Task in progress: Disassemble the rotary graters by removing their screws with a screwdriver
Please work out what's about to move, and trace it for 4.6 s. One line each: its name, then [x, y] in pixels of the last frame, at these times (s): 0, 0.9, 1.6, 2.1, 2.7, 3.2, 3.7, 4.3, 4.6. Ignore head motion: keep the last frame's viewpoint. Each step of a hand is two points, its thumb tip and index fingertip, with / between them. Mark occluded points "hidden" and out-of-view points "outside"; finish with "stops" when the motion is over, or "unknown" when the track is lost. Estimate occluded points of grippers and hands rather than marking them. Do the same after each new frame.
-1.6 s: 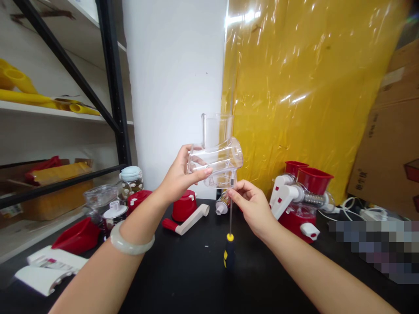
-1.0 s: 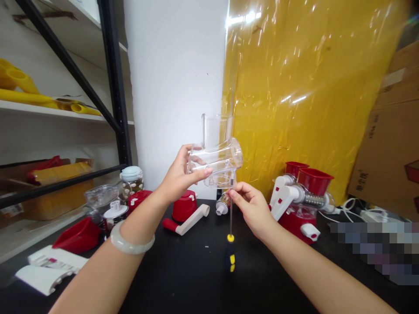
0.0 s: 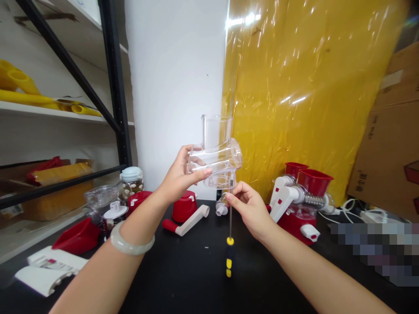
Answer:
black and yellow screwdriver: [230, 240] [229, 241] [228, 241] [227, 242] [227, 242] [228, 241] [226, 230] [227, 233] [228, 233]
right hand: [225, 194]/[234, 200] [225, 192]/[236, 197] [224, 193]/[236, 197] [225, 193]/[233, 196] [225, 194]/[229, 195] [226, 192]/[226, 195] [226, 189]/[226, 194] [229, 200]/[223, 195] [226, 203]/[226, 208]

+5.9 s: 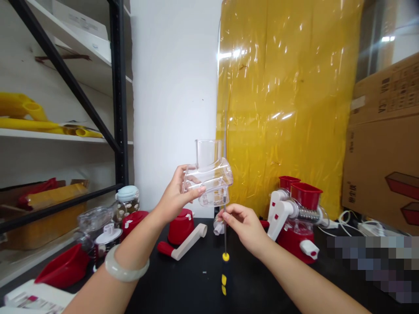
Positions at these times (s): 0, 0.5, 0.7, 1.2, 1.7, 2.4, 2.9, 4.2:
right hand: [221, 213]/[222, 219] [224, 210]/[221, 213] [222, 212]/[226, 218] [224, 209]/[223, 216] [224, 208]/[221, 211] [219, 212]/[229, 213] [221, 209]/[225, 215] [222, 208]/[225, 214]

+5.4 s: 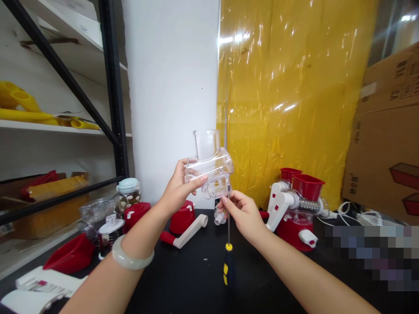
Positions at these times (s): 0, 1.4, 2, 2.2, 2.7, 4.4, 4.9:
clear plastic grater housing: [208, 165] [203, 211] [195, 205] [185, 209] [172, 233] hidden [142, 230]
black and yellow screwdriver: [229, 245] hidden hidden [291, 266] [270, 265] [294, 271] [294, 270]
small clear plastic cover: [216, 192] [213, 248] stops
left hand: [207, 177]/[196, 163] [204, 218]/[192, 216] [195, 211]/[185, 211] [183, 216]/[174, 212] [167, 244]/[160, 234] unknown
right hand: [220, 197]/[223, 206] [228, 246]/[226, 249] [222, 247]/[229, 254] [219, 248]/[225, 259] [217, 259]/[219, 262] [234, 283]/[240, 282] [233, 283]/[240, 279]

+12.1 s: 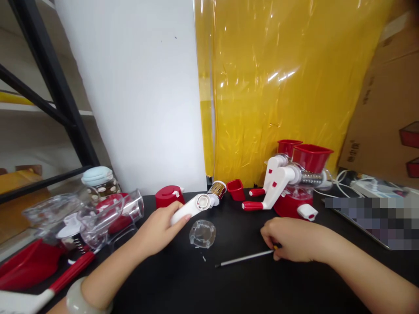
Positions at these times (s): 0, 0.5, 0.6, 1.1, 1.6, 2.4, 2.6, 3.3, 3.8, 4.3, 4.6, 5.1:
black and yellow screwdriver: [270, 252] [256, 243] [255, 241] [254, 236] [245, 216] [240, 219] [240, 220] [240, 225] [243, 227] [241, 223] [239, 222] [249, 216]
small clear plastic cover: [202, 234] [202, 233] [203, 230] [206, 224] stops
left hand: [189, 215]/[184, 219] [189, 216]/[183, 219] [190, 218]/[184, 221] [188, 219]/[179, 223] [188, 217]/[183, 214] [190, 222]/[185, 219] [190, 223]/[185, 220] [189, 225]/[184, 223] [189, 223]/[184, 221] [185, 218]/[180, 213] [184, 219]/[178, 210] [187, 221]/[181, 221]
right hand: [280, 259]/[275, 252] [263, 246]/[261, 248] [259, 243]/[259, 246] [256, 238]/[251, 240] [255, 221]/[244, 217] [255, 224]/[243, 218] [257, 222]/[243, 216] [252, 230]/[241, 223] [249, 229]/[249, 233] [255, 228]/[250, 226] [252, 227]/[242, 216] [256, 218]/[249, 212]

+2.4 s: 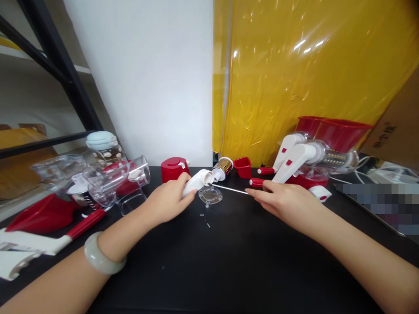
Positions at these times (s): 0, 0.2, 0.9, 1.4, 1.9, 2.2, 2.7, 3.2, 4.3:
black and yellow screwdriver: [246, 193] [246, 193] [246, 199] [249, 201] [248, 196] [247, 194] [259, 189] [253, 191] [263, 194]
left hand: [195, 191]/[189, 188] [195, 192]/[189, 189] [193, 194]/[188, 191] [193, 192]/[189, 190] [190, 187]/[184, 182] [189, 187]/[183, 179] [192, 189]/[185, 189] [190, 190]/[184, 190] [193, 189]/[185, 184]
right hand: [262, 198]/[249, 192] [264, 197]/[249, 191] [257, 204]/[247, 197] [255, 203]/[254, 206] [263, 201]/[256, 200] [261, 199]/[250, 189] [267, 191]/[259, 185] [264, 201]/[250, 186] [291, 200]/[270, 194]

